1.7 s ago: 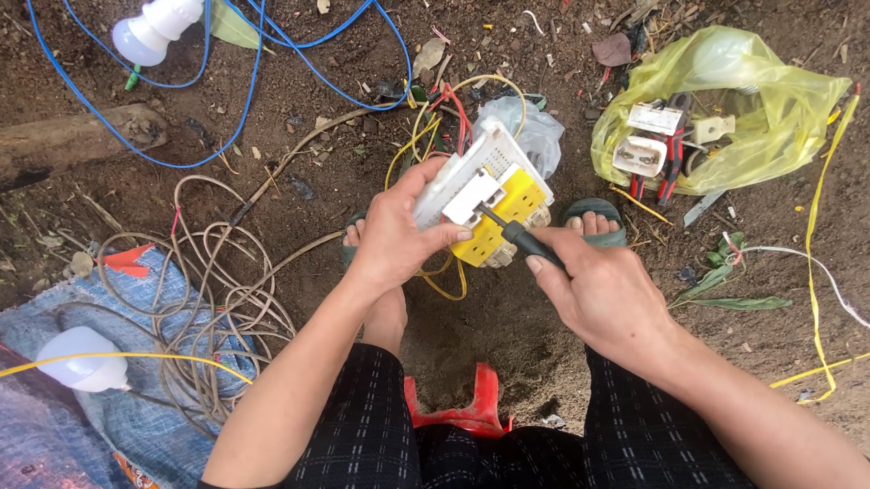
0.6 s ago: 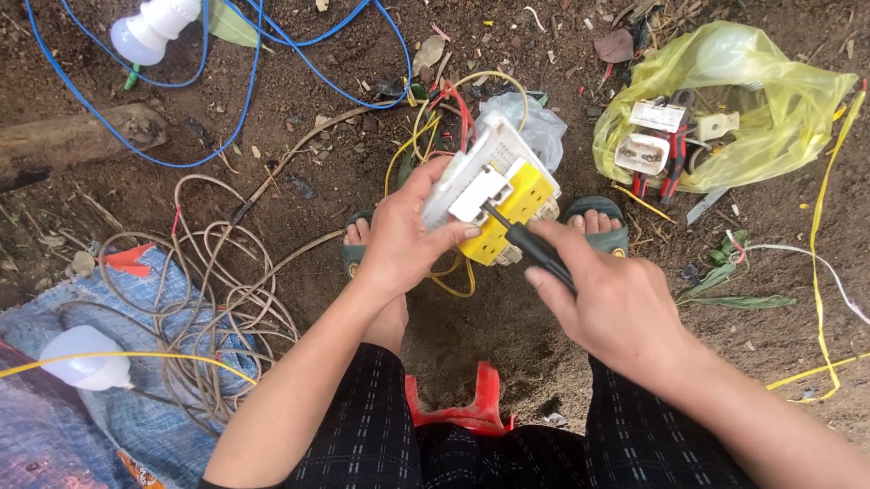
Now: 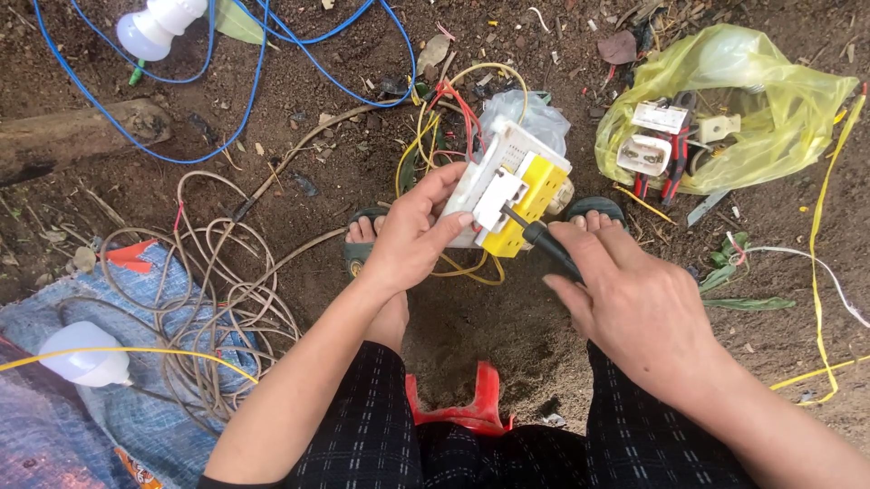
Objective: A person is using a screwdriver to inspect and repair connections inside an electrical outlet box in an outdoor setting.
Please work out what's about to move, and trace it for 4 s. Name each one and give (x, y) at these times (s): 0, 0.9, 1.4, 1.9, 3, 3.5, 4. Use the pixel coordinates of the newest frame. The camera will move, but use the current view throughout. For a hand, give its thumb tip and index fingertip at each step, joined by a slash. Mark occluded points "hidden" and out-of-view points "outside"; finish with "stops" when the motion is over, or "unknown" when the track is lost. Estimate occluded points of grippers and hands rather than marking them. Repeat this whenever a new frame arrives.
white outlet board with yellow sockets and wires: (508, 187) (501, 198) (510, 197) (507, 207) (532, 166) (494, 144) (552, 122)
black-handled screwdriver: (542, 239) (530, 242) (534, 240) (537, 248) (567, 171) (539, 152) (603, 134)
left hand: (471, 216)/(471, 167) (465, 225)/(468, 178) (475, 226)/(482, 180) (478, 236)/(483, 194) unknown
right hand: (549, 280)/(559, 226) (552, 261)/(540, 247) (549, 262)/(546, 230) (548, 265)/(539, 236) (561, 184)/(570, 176) (537, 168)/(541, 146) (604, 153)/(608, 129)

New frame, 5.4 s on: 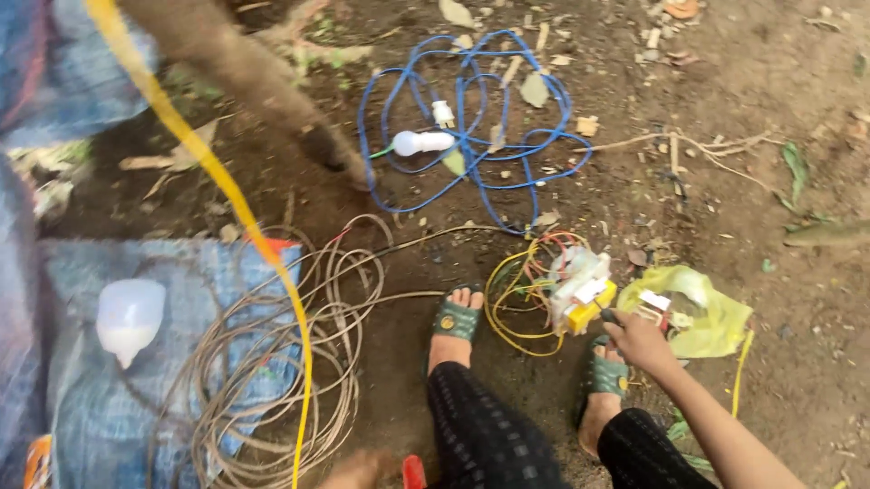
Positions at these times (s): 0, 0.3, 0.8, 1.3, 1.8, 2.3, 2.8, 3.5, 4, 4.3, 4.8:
white outlet board with yellow sockets and wires: (582, 291) (597, 277) (593, 267) (589, 295) (578, 289) (570, 286) (568, 283) (589, 250) (614, 229) (589, 230) (597, 234)
black-handled screwdriver: (608, 315) (618, 306) (665, 290) (650, 295) (638, 300) (628, 300) (619, 302) (657, 275) (719, 277) (697, 273) (695, 277)
right hand: (602, 326)/(603, 313) (610, 316)/(611, 300) (650, 300)/(655, 276) (633, 302)/(613, 291) (614, 301)/(604, 290) (605, 301)/(594, 296) (599, 308)/(586, 297) (632, 273)/(631, 264) (677, 261)/(681, 247) (651, 259)/(655, 240) (649, 258)/(644, 235)

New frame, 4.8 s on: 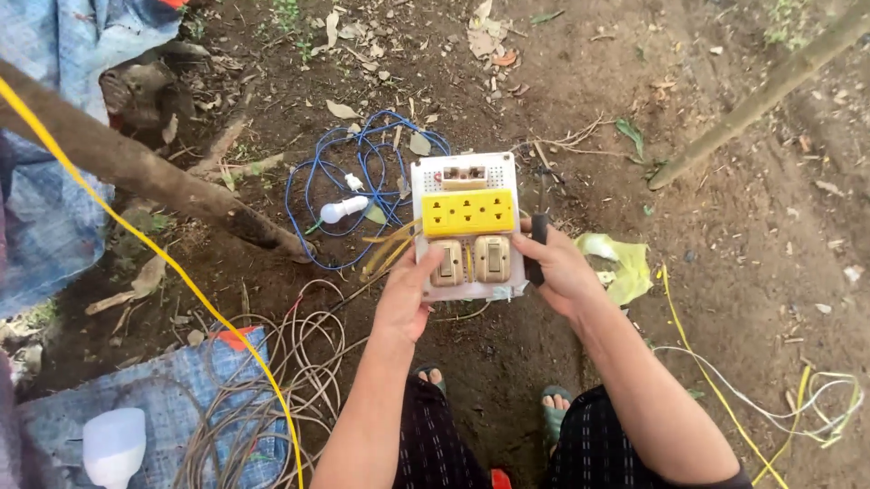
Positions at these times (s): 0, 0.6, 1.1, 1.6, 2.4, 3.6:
white outlet board with yellow sockets and wires: (468, 225) (432, 210) (426, 218) (426, 245) (426, 258) (430, 233)
black-handled screwdriver: (538, 234) (497, 277) (464, 324) (533, 340) (482, 302) hidden
left hand: (438, 247)/(437, 237) (406, 236)/(418, 233) (397, 244)/(410, 240) (393, 284)/(401, 266) (408, 278)/(404, 264) (410, 255)/(411, 248)
right hand: (499, 228)/(499, 216) (483, 274)/(485, 270) (439, 334)/(446, 330) (521, 330)/(520, 341) (476, 305)/(480, 288) (500, 296)/(504, 299)

